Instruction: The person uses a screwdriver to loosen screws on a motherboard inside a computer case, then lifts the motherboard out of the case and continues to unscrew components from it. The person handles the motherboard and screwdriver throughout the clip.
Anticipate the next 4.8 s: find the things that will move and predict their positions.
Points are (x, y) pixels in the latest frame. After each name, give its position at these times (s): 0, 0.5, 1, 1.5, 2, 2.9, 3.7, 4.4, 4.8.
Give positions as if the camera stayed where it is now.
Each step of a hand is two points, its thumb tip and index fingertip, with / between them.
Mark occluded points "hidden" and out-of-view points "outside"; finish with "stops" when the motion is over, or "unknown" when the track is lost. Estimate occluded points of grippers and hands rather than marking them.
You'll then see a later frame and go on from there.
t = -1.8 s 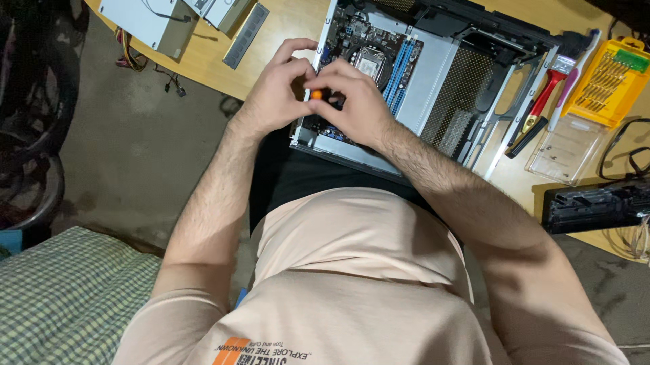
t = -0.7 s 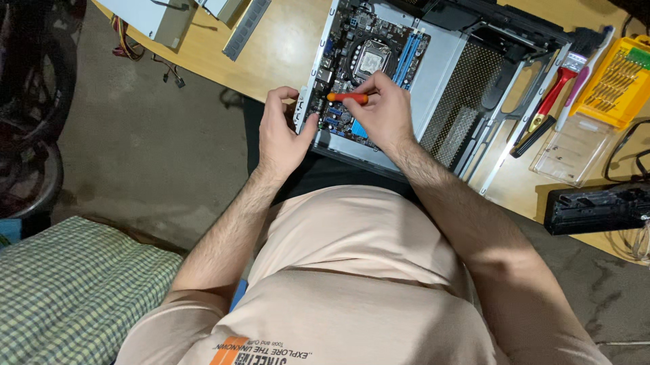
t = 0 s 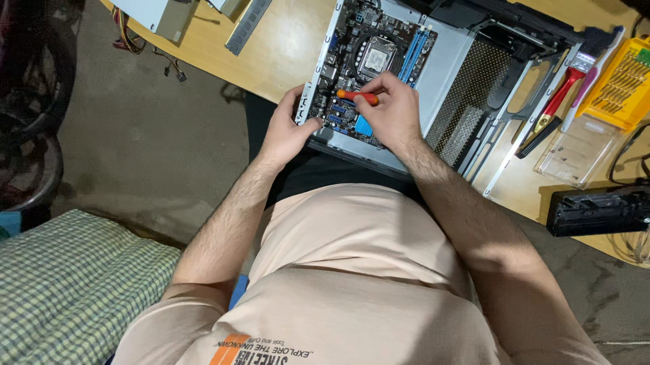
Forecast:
small orange and red screwdriver: (353, 96) (343, 93) (345, 95) (374, 115) (421, 131) (603, 169) (591, 167) (447, 127) (427, 110)
left hand: (323, 119)/(310, 86) (319, 114)/(309, 83) (318, 114)/(306, 79) (346, 108)/(344, 108) (394, 125)/(398, 123) (445, 170)/(452, 160) (434, 172)/(436, 163) (396, 154)/(379, 138) (398, 153)/(380, 130)
right hand: (358, 99)/(363, 92) (344, 94)/(345, 91) (347, 96)/(346, 93) (373, 114)/(367, 110) (396, 124)/(395, 121) (582, 159)/(582, 164) (580, 158)/(579, 166) (429, 121)/(415, 122) (400, 107)/(406, 110)

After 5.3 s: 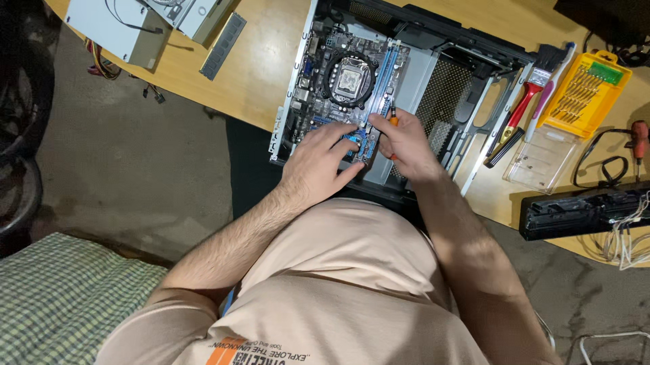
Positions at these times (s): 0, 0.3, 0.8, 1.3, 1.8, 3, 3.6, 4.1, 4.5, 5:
small orange and red screwdriver: (394, 121) (403, 126) (423, 139) (430, 147) (430, 147) (432, 149) (422, 150) (430, 163) (441, 179) (427, 201)
black and blue motherboard: (346, 95) (355, 106) (374, 113) (369, 98) (370, 99) (371, 99) (379, 105) (384, 106) (398, 114) (393, 124)
left hand: (360, 163)/(354, 150) (339, 142)/(335, 125) (351, 95)/(324, 84) (348, 99)/(309, 72) (351, 100)/(312, 69) (349, 97)/(319, 69) (351, 104)/(335, 75) (349, 105)/(351, 86) (354, 110)/(367, 94) (362, 122)/(386, 111)
right hand: (369, 114)/(381, 125) (378, 121)/(391, 128) (398, 137)/(408, 140) (407, 146)/(412, 139) (406, 144)/(410, 140) (417, 144)/(422, 144) (413, 153)/(396, 150) (404, 159)/(411, 164) (412, 174)/(414, 172) (384, 199)/(393, 197)

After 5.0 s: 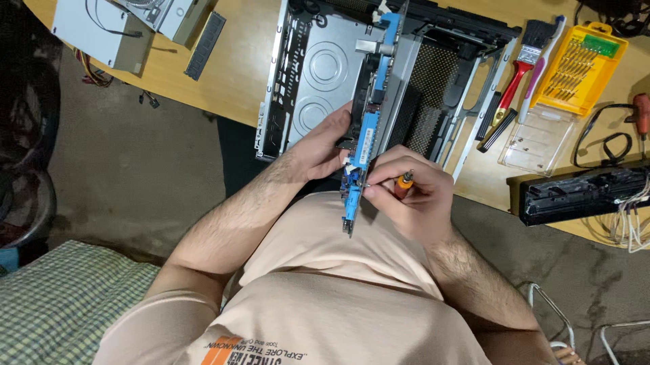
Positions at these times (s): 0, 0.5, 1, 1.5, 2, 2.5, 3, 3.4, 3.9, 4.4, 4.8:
small orange and red screwdriver: (403, 184) (435, 194) (480, 230) (449, 178) (396, 163) (395, 157) stops
black and blue motherboard: (372, 109) (393, 122) (447, 167) (408, 103) (368, 98) (364, 98) stops
left hand: (345, 110)/(370, 99) (358, 119)/(376, 100) (395, 154)/(395, 125) (371, 79)/(374, 80) (349, 68)/(363, 78) (361, 67)/(353, 85) (356, 83)/(351, 83) (328, 132)/(326, 119) (363, 183)/(355, 147) (358, 180)/(356, 149) (358, 180)/(357, 149)
right hand: (359, 184)/(368, 181) (392, 200)/(402, 200) (445, 226)/(447, 226) (418, 171)/(420, 172) (366, 157)/(367, 154) (374, 150)/(371, 150) (373, 149)/(370, 147) (369, 151)/(366, 148) stops

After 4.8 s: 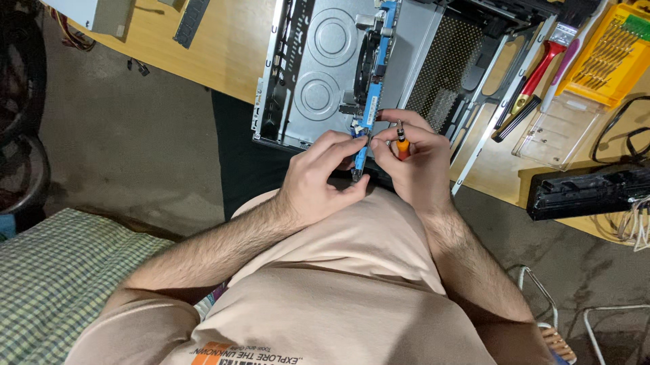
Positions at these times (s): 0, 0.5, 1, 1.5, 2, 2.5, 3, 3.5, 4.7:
left hand: (365, 173)/(366, 140) (364, 173)/(364, 138) (367, 171)/(370, 141) (364, 170)/(370, 140) (370, 155)/(367, 139) (371, 151)/(369, 140) (369, 153)/(366, 132) (373, 156)/(370, 139) (358, 165)/(356, 137)

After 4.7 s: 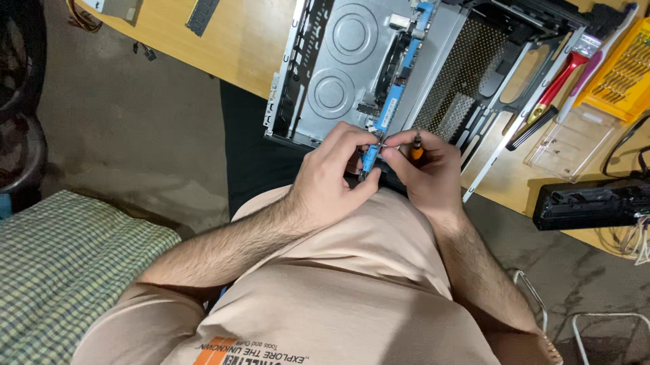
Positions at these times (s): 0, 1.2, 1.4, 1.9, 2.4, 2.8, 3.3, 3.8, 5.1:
small orange and red screwdriver: (416, 150) (403, 126) (433, 117) (404, 141) (400, 144) (408, 146) (413, 146) stops
black and blue motherboard: (395, 85) (372, 71) (365, 70) (369, 77) (372, 79) (374, 84) (381, 85) (383, 86) (391, 86)
left hand: (375, 169)/(376, 141) (351, 133)/(350, 128) (341, 132)/(338, 125) (350, 137)/(347, 130) (351, 142)/(354, 129) (351, 135)/(361, 133) (363, 131)/(369, 134) (366, 123)/(391, 117) (388, 129)/(399, 123)
right hand: (382, 147)/(387, 139) (404, 90)/(392, 105) (448, 77)/(428, 87) (370, 136)/(369, 125) (366, 138)/(363, 134) (371, 138)/(370, 135) (374, 143)/(374, 135) (375, 142)/(378, 143) (383, 140)/(388, 153)

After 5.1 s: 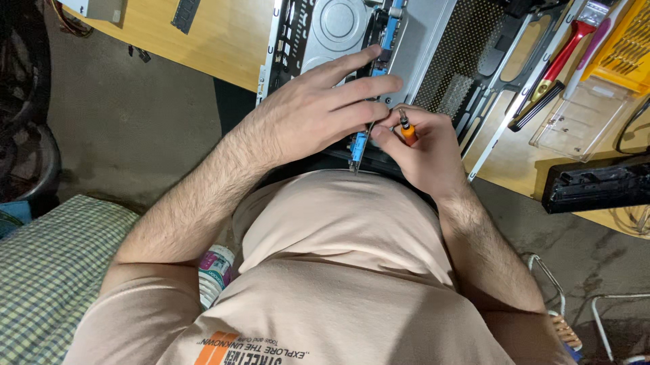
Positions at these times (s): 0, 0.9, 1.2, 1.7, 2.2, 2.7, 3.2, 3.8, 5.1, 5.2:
small orange and red screwdriver: (407, 130) (414, 126) (412, 131) (405, 159) (369, 126) (361, 120) (333, 122) hidden (283, 110) (285, 106)
left hand: (376, 117)/(386, 110) (374, 124)/(382, 111) (373, 124)/(382, 112) (363, 121)/(377, 115) (376, 132)/(377, 116) (364, 123)/(371, 115) (337, 131)/(345, 108) (335, 124)/(331, 127) (364, 139)/(336, 124) (367, 141)/(336, 120)
right hand: (374, 129)/(380, 141) (375, 129)/(382, 138) (372, 135)/(380, 136) (410, 138)/(391, 155) (370, 132)/(380, 122) (376, 86)/(396, 62) (380, 84)/(400, 58) (376, 85)/(401, 59) (377, 115)/(388, 92) (380, 117)/(388, 97)

